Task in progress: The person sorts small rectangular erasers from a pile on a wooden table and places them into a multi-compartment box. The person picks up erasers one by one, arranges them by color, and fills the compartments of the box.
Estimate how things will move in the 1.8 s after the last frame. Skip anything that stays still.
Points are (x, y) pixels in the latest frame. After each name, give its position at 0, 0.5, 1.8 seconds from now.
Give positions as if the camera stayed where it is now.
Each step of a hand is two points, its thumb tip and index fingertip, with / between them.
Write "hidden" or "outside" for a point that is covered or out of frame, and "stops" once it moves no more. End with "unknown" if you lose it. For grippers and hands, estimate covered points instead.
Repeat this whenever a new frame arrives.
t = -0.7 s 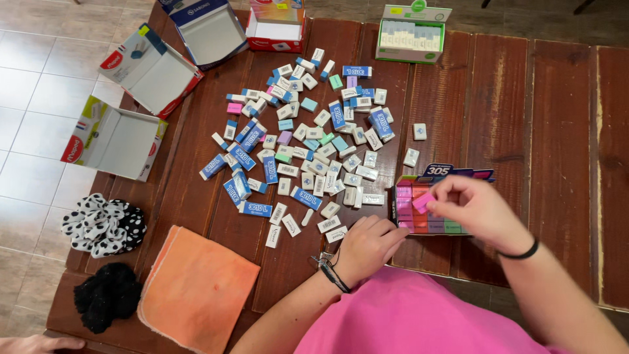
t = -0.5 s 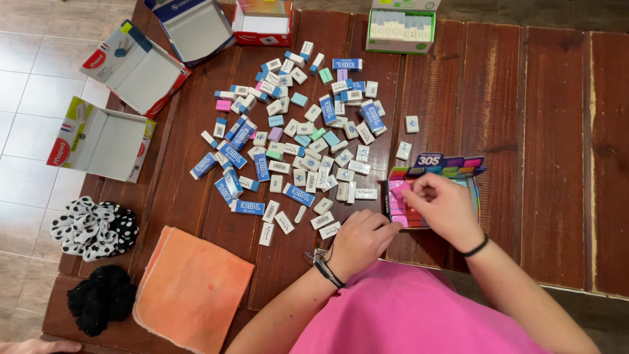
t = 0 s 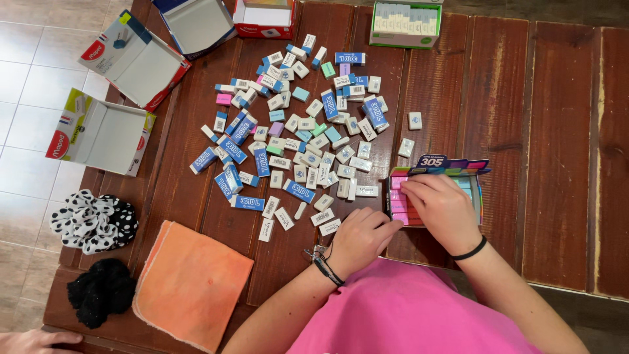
pink eraser: (223, 99) (223, 99) (407, 197)
right hand: (408, 186)/(404, 186) (385, 170)/(388, 167) (416, 205)/(415, 194)

